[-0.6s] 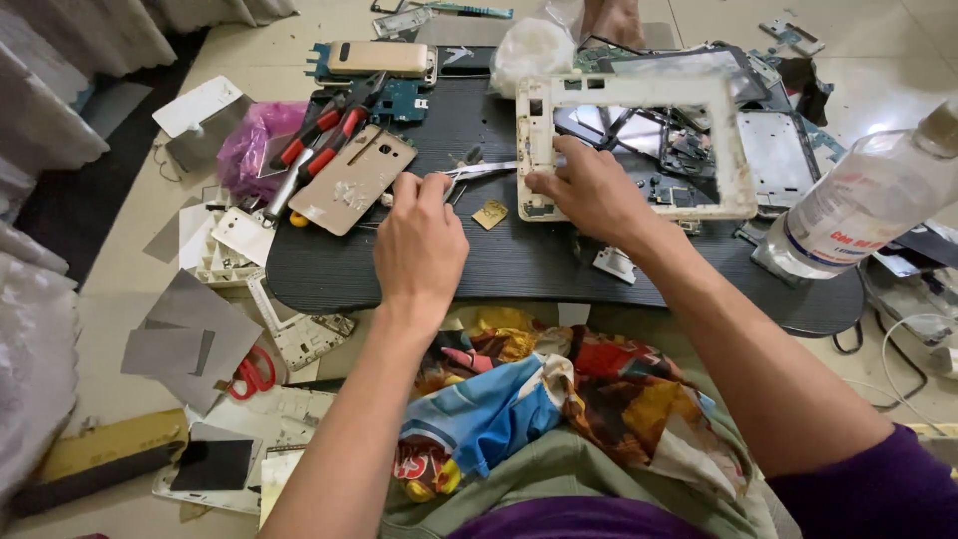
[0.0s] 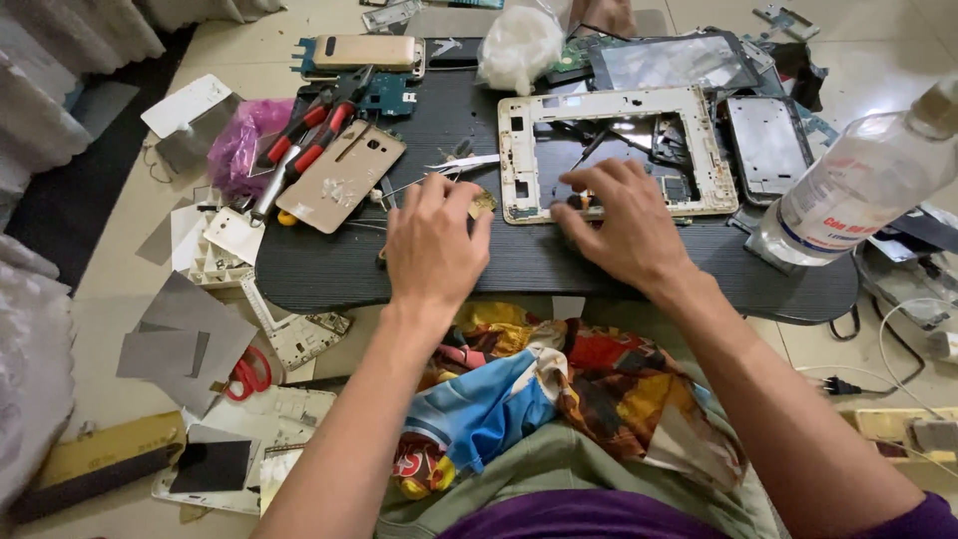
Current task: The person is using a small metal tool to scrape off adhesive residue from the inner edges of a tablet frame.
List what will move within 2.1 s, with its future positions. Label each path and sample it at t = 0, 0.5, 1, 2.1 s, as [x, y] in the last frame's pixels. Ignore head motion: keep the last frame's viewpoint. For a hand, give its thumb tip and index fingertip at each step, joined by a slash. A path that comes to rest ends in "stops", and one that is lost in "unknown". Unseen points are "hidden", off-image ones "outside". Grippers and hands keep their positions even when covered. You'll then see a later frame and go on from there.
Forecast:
left hand: [481, 212]/[477, 199] [487, 209]/[487, 204] [519, 217]/[520, 212] [502, 208]/[507, 196]
right hand: [562, 209]/[561, 179] [558, 224]/[561, 210] [558, 224]/[563, 212] [549, 224]/[562, 217]

